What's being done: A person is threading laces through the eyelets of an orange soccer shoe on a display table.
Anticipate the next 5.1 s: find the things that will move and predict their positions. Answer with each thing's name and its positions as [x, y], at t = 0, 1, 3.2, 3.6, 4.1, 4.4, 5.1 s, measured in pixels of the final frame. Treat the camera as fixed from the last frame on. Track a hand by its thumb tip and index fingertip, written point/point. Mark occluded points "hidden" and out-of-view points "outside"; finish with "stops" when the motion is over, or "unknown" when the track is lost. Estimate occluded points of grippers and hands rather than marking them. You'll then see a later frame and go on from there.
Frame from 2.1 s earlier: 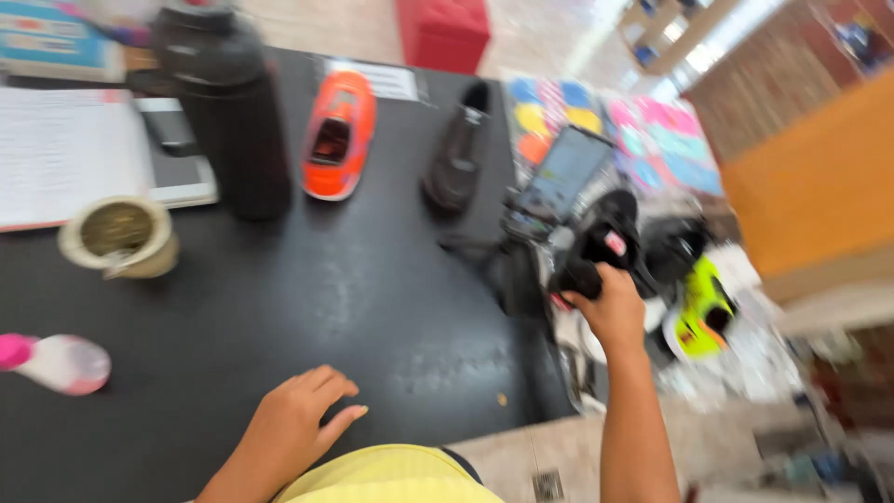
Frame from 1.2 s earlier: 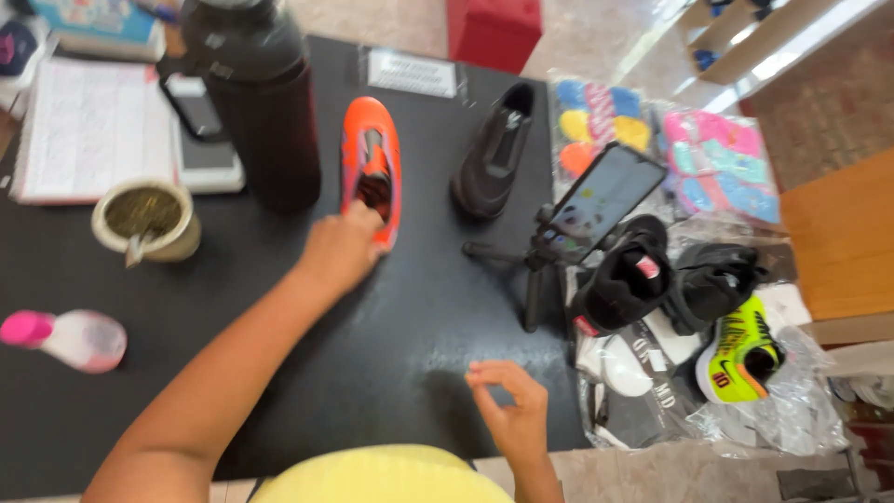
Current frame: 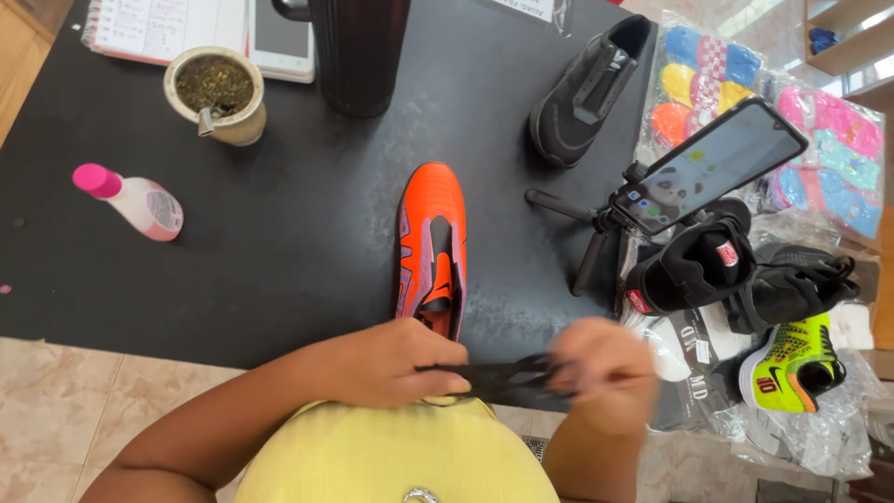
orange soccer shoe: [432, 251] [432, 251] [432, 251] [432, 251] [433, 284] stops
black shoelace: [500, 374] [527, 306] [458, 301] [476, 255] [401, 191] stops
left hand: [466, 385]/[422, 380] [417, 374]/[379, 379] [316, 357]/[302, 397] [339, 187]/[409, 191] [402, 249]/[411, 270] [380, 225]/[392, 253] [392, 206]/[413, 210]
right hand: [581, 385]/[580, 395] [436, 366]/[420, 362] [697, 325]/[671, 306] [836, 223]/[836, 185] [478, 260]/[474, 281] [516, 261]/[500, 274] [454, 241]/[448, 228]

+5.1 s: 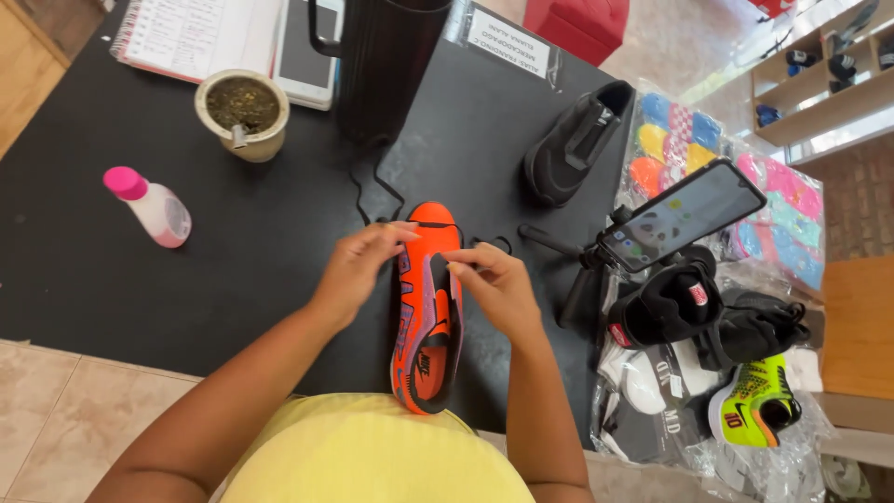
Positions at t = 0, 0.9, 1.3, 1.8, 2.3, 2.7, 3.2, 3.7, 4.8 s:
left hand: [396, 230]/[415, 235] [419, 256]/[421, 247] [420, 256]/[422, 250] [416, 258]/[416, 259] [419, 259]/[419, 257] [411, 252]/[408, 250] [415, 254]/[416, 251] [417, 260]/[413, 258] [441, 302]/[422, 261]
right hand: [452, 267]/[447, 255] [435, 279]/[436, 270] [429, 277]/[433, 269] [425, 275]/[430, 265] [426, 274]/[430, 267] [429, 274]/[430, 263] [427, 278]/[430, 266] [426, 277]/[429, 266] [434, 272]/[433, 266]

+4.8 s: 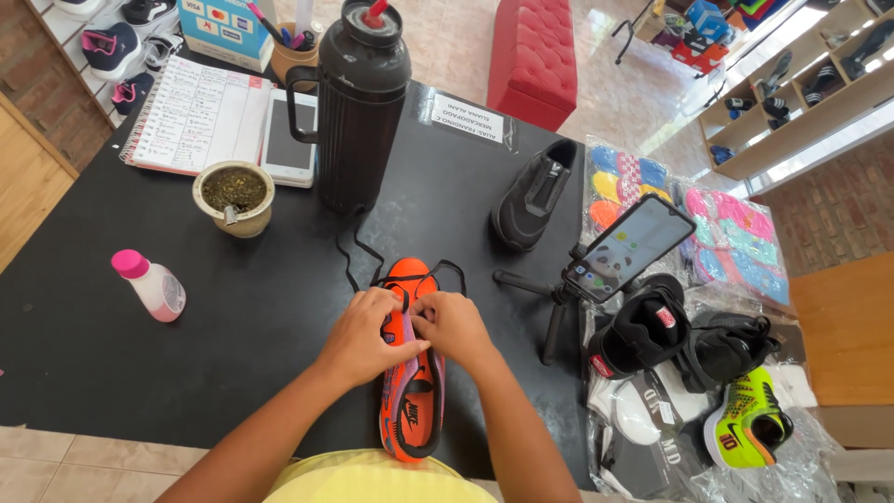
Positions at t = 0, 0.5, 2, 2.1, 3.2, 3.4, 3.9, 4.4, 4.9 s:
black shoelace: [387, 279] [462, 301] [437, 308] [417, 298] [417, 279] [416, 278] [415, 275] [408, 274] [408, 271]
left hand: [422, 349]/[401, 312] [421, 348]/[401, 298] [423, 283]/[439, 286] [376, 260]/[395, 258] [427, 324]/[420, 319] [426, 324]/[419, 319] [419, 324]/[411, 319] [409, 316]/[407, 318] [416, 319]/[413, 319]
right hand: [414, 322]/[413, 317] [554, 294]/[555, 294] [483, 325]/[485, 317] [548, 299]/[549, 295] [438, 305]/[441, 300] [437, 308]/[439, 303] [428, 311]/[435, 308] stops

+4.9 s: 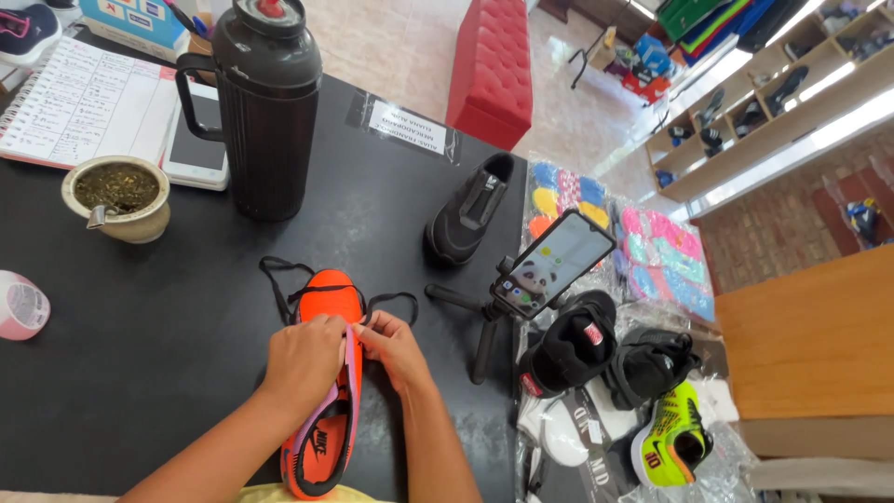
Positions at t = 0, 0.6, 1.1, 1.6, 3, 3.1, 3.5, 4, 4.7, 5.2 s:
orange soccer shoe: [327, 384] [330, 376] [346, 377] [327, 386] [322, 403] [322, 403] [322, 403] [322, 403] [327, 385] [327, 385]
black shoelace: [332, 288] [338, 290] [352, 297] [322, 298] [347, 335] [348, 337] [340, 339] [334, 346] [297, 360] [320, 360]
left hand: [340, 340]/[336, 340] [340, 339]/[333, 353] [348, 364]/[332, 367] [338, 384]/[313, 393] [356, 305]/[362, 306] [355, 296]/[362, 300] [371, 313]/[383, 310] [360, 309]/[368, 313] outside [183, 382]/[200, 375]
right hand: [351, 324]/[356, 327] [354, 328]/[362, 323] [362, 368]/[363, 329] [363, 388]/[347, 347] [388, 309]/[361, 330] [386, 311]/[360, 331] [380, 318]/[354, 347] [407, 256]/[393, 253] [340, 309]/[334, 289] [363, 299]/[361, 294]

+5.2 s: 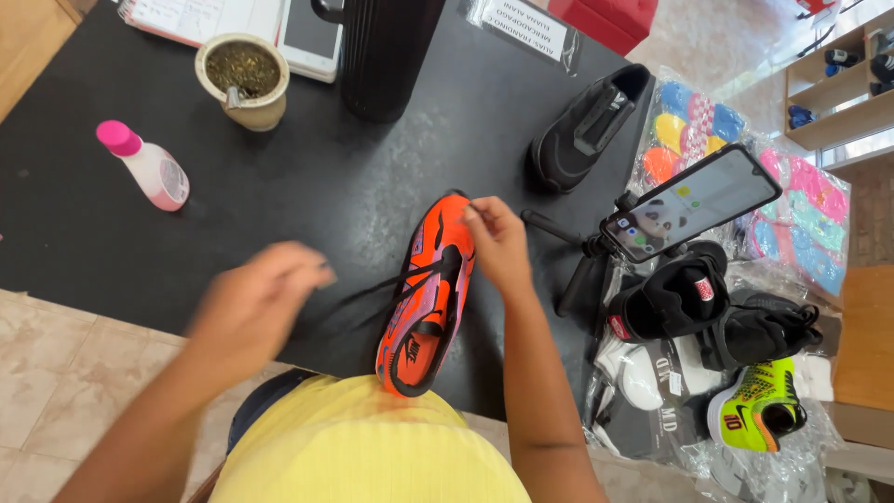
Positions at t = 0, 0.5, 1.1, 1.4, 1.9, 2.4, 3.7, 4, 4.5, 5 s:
black shoelace: [426, 271] [444, 264] [456, 280] [454, 274] [454, 271] [453, 273] [453, 276] [457, 281] [452, 288] [442, 286]
left hand: [313, 274]/[326, 269] [420, 292]/[410, 294] [430, 323]/[410, 337] [418, 322]/[397, 335] [416, 318]/[395, 331] [414, 317]/[395, 331] [419, 318]/[400, 333] [435, 336]/[418, 350] [426, 355]/[406, 369] [400, 354]/[375, 355]
right hand: [465, 215]/[463, 210] [504, 225]/[500, 242] [488, 204]/[482, 230] [473, 246]/[467, 235] [478, 251]/[472, 258] [482, 255]/[478, 238] [465, 228]/[464, 247] [454, 230]/[457, 251] [473, 238]/[472, 254] [464, 250]/[462, 243]

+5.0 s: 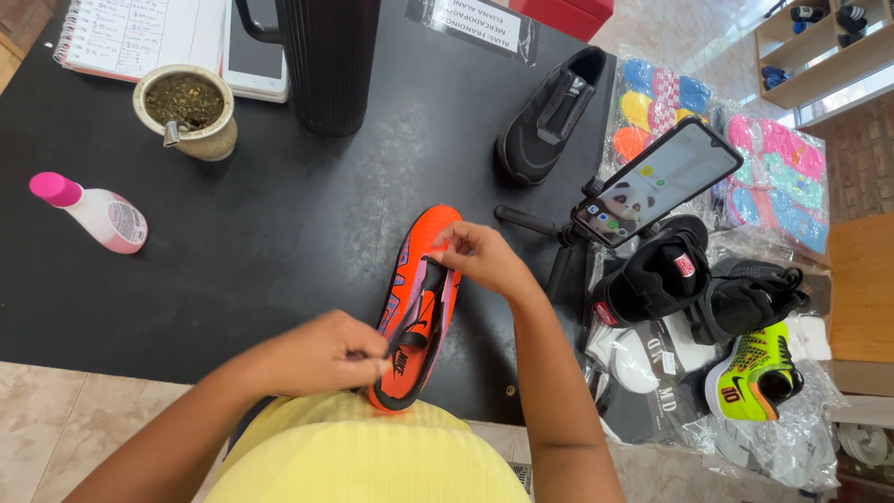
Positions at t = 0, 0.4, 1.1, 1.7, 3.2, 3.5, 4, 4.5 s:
black shoelace: [416, 296] [409, 297] [426, 284] [424, 286] [568, 336] [569, 346] [505, 302] [465, 275]
left hand: [377, 371]/[351, 376] [385, 335]/[368, 331] [413, 301]/[406, 317] [407, 305]/[396, 320] [421, 289]/[416, 297] [437, 278]/[426, 292] [440, 278]/[446, 275] [443, 283]/[447, 283]
right hand: [437, 257]/[434, 249] [435, 264]/[429, 255] [442, 262]/[437, 260] [437, 264]/[432, 261] [872, 455]/[864, 450] [854, 471]/[861, 457] [632, 331]/[635, 327] [475, 284]/[470, 281]

